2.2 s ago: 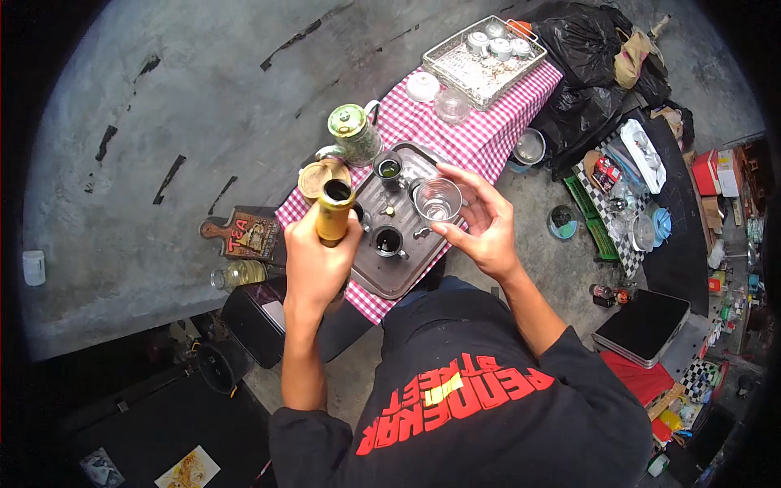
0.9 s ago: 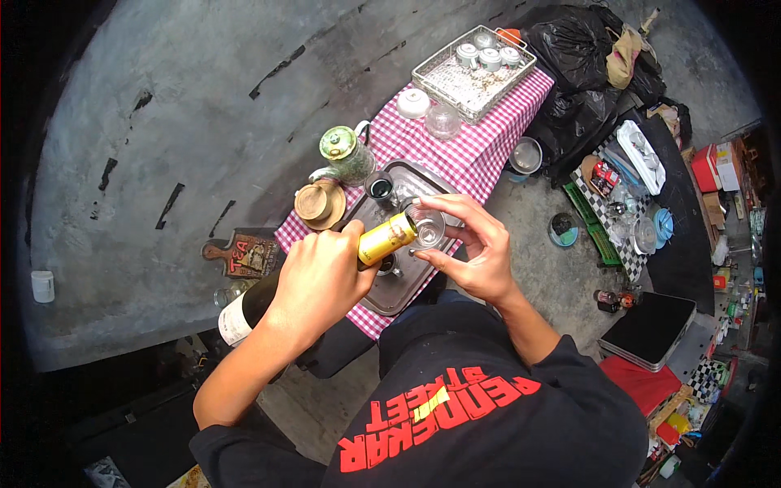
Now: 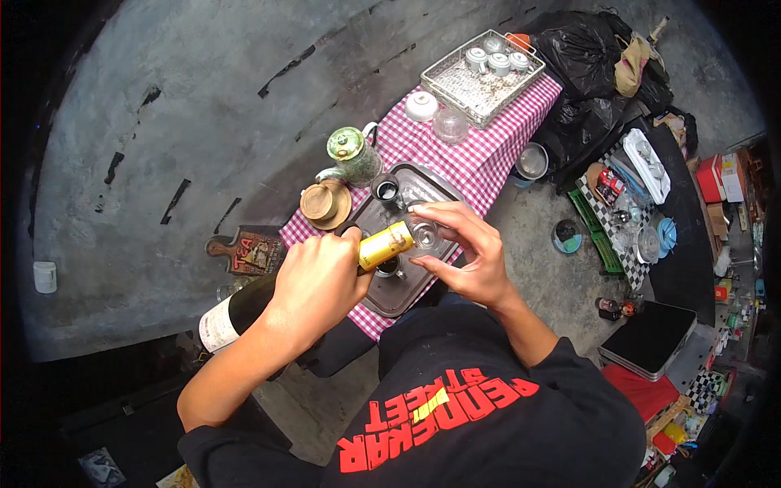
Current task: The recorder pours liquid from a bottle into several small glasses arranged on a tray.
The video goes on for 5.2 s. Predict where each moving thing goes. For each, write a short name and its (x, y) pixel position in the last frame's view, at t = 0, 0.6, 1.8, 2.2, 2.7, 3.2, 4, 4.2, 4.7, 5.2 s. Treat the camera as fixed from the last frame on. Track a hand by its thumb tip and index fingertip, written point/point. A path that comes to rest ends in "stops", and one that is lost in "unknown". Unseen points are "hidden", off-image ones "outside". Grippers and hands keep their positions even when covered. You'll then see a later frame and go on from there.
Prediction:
dark wine bottle with gold foil neck: (293, 287) (293, 287) (287, 291) (285, 290) (287, 290) (287, 289) (287, 290) (290, 290) (329, 274) (302, 292)
small clear plastic cup: (423, 234) (424, 234) (417, 236) (416, 237) (417, 237) (417, 236) (417, 236) (418, 235) (421, 226) (447, 196)
left hand: (361, 269)/(348, 253) (360, 270)/(348, 252) (359, 272)/(347, 256) (360, 270)/(345, 257) (360, 271)/(346, 256) (359, 271)/(345, 256) (359, 272)/(346, 257) (361, 270)/(347, 255) (360, 262)/(351, 252) (291, 256)/(293, 268)
right hand: (416, 262)/(419, 211) (415, 261)/(418, 210) (413, 264)/(411, 215) (412, 264)/(408, 216) (411, 266)/(409, 215) (410, 267)/(411, 215) (411, 267)/(411, 217) (412, 267)/(412, 213) (421, 255)/(423, 199) (443, 215)/(449, 174)

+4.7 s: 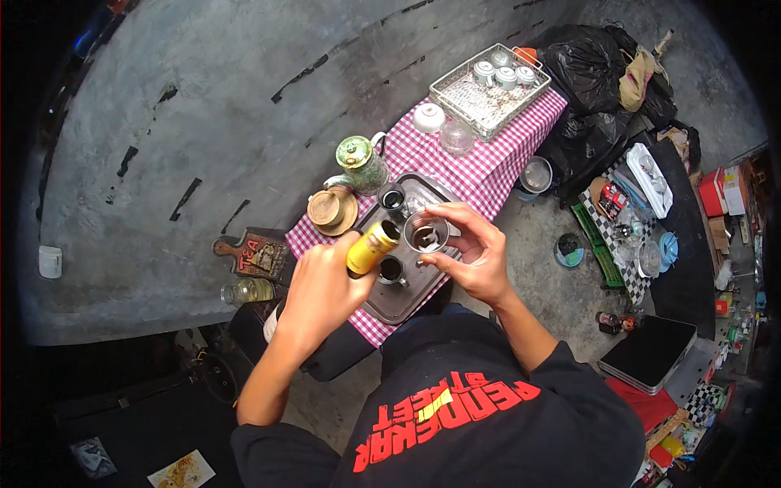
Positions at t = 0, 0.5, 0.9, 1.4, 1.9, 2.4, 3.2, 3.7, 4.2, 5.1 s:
dark wine bottle with gold foil neck: (336, 276) (307, 293) (320, 296) (330, 291) (338, 292) (342, 293) stops
small clear plastic cup: (426, 233) (451, 206) (453, 205) (454, 222) (451, 222) (448, 222) (442, 222) (438, 225) (438, 221) (436, 217)
left hand: (366, 266)/(357, 255) (298, 257)/(300, 269) (301, 268)/(305, 278) (311, 272)/(315, 279) (319, 274)/(324, 282) (324, 275)/(330, 284) (329, 275)/(335, 283) stops
right hand: (424, 260)/(428, 207) (447, 224)/(454, 185) (447, 220)/(454, 188) (445, 230)/(448, 207) (444, 231)/(444, 209) (442, 230)/(441, 207) (437, 229)/(436, 206) (435, 230)/(435, 210) (434, 230)/(440, 211) (428, 230)/(434, 211)

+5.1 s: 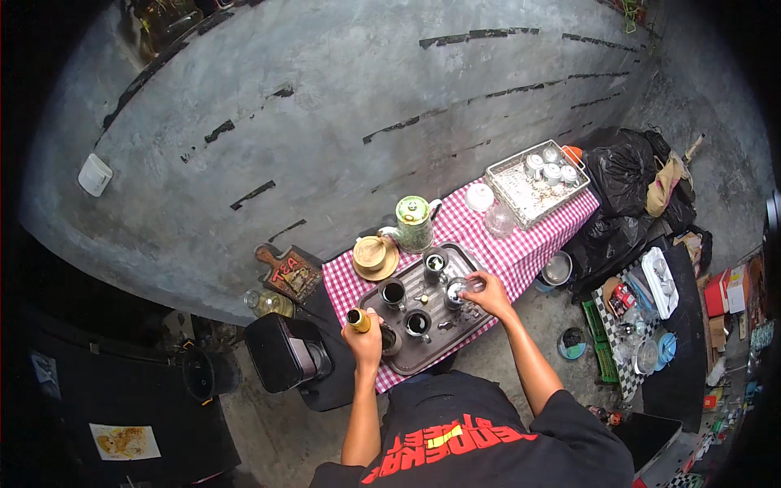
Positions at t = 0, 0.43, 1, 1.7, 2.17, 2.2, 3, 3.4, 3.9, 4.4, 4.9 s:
dark wine bottle with gold foil neck: (377, 333) (376, 333) (374, 333) (389, 331) (427, 325) (428, 325) (438, 320) (432, 321) stops
small clear plastic cup: (469, 287) (474, 289) (476, 290) (491, 275) (495, 287) (495, 288) (489, 296) (496, 297) (490, 297) (487, 296) (496, 298)
left hand: (370, 308)/(374, 319) (368, 307)/(372, 317) (369, 308)/(368, 316) (405, 305)/(403, 314) (448, 317)/(442, 318) (450, 318)/(444, 318) (457, 317)/(452, 313) stops
right hand: (459, 296)/(468, 281) (463, 298)/(469, 279) (466, 297)/(473, 277) (484, 295)/(497, 265) (486, 307)/(503, 273) (486, 308)/(503, 274) (483, 319)/(498, 287) (487, 317)/(502, 284) (483, 316)/(497, 282) (480, 316)/(494, 281) (488, 318)/(504, 283)

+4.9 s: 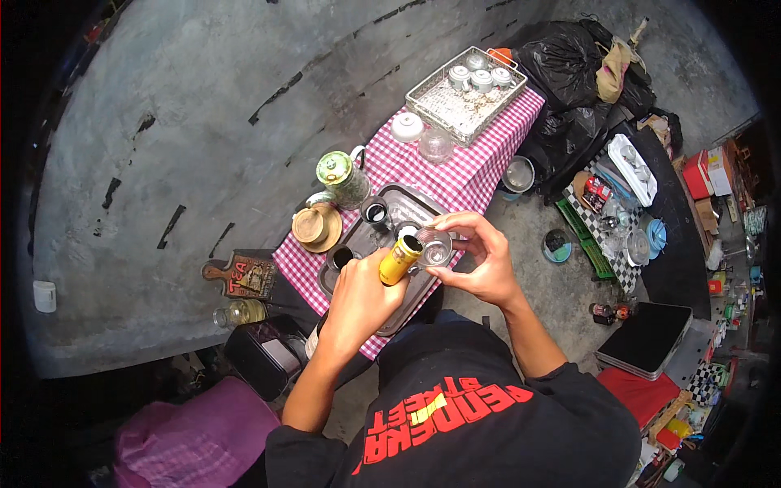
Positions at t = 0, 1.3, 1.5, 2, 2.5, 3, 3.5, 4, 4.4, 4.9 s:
dark wine bottle with gold foil neck: (370, 289) (350, 284) (352, 280) (350, 270) (351, 257) (351, 249) (349, 246) (358, 241) (369, 235) (348, 239)
small clear plastic cup: (434, 248) (447, 242) (452, 237) (454, 233) (458, 225) (461, 224) (462, 225) (472, 225) (482, 226) (467, 223)
left hand: (400, 273)/(393, 268) (404, 266)/(396, 254) (404, 266)/(395, 256) (404, 256)/(396, 247) (404, 248)/(399, 238) (408, 243)/(401, 232) (409, 241)/(400, 232) (416, 238)/(411, 230) (426, 236)/(418, 225) (412, 237)/(408, 225)
right hand: (432, 272)/(439, 227) (442, 267)/(453, 222) (446, 263)/(457, 217) (447, 257)/(461, 212) (449, 251)/(467, 204) (451, 249)/(468, 203) (452, 248)/(470, 204) (458, 248)/(479, 205) (467, 248)/(490, 205) (456, 245)/(473, 201)

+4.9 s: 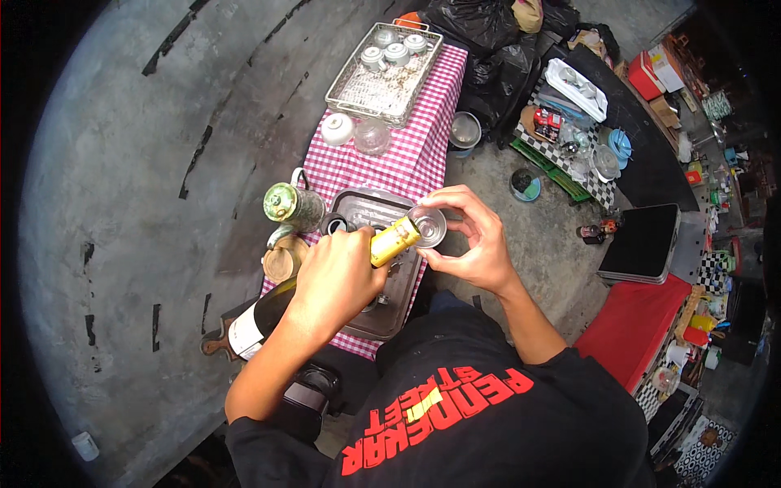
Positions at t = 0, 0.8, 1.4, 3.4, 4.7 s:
dark wine bottle with gold foil neck: (317, 284) (302, 304) (292, 316) hidden (278, 330)
small clear plastic cup: (427, 227) (404, 236) (387, 241) (372, 252) (370, 253)
left hand: (378, 258)/(369, 246) (360, 271)/(352, 261) (345, 282)/(338, 271) unknown
right hand: (423, 252)/(425, 203) (403, 259)/(398, 213) (390, 265)/(378, 221) (377, 274)/(362, 234) (376, 276)/(359, 237)

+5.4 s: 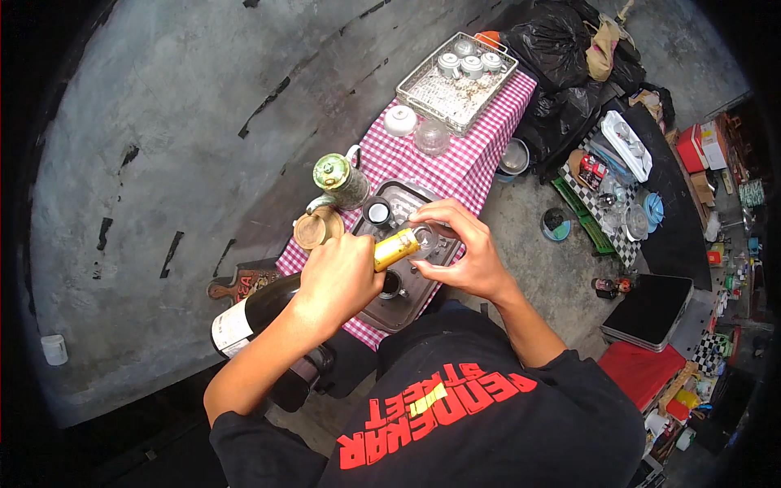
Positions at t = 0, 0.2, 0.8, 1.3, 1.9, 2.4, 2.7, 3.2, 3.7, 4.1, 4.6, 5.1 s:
dark wine bottle with gold foil neck: (305, 289) (305, 290) (300, 292) (298, 293) (298, 294) (301, 295) (313, 291) (328, 278) (318, 330) stops
small clear plastic cup: (422, 239) (423, 240) (419, 242) (416, 242) (414, 242) (416, 243) (415, 238) (422, 232) (436, 235) (427, 246) (408, 210) (389, 199)
left hand: (371, 269)/(362, 257) (371, 270)/(362, 259) (372, 269)/(359, 264) (369, 272)/(357, 264) (368, 271)/(355, 266) (370, 270)/(357, 265) (374, 268)/(365, 260) (344, 259)/(339, 261) (298, 302)/(303, 310) (298, 319)/(305, 325) stops
right hand: (420, 262)/(417, 220) (420, 264)/(417, 221) (417, 267)/(413, 224) (414, 267)/(410, 225) (412, 267)/(408, 225) (412, 266)/(408, 225) (412, 263)/(409, 219) (420, 253)/(421, 209) (430, 249)/(433, 215) (423, 259)/(426, 231) (402, 224)/(399, 199) (393, 207)/(382, 187)

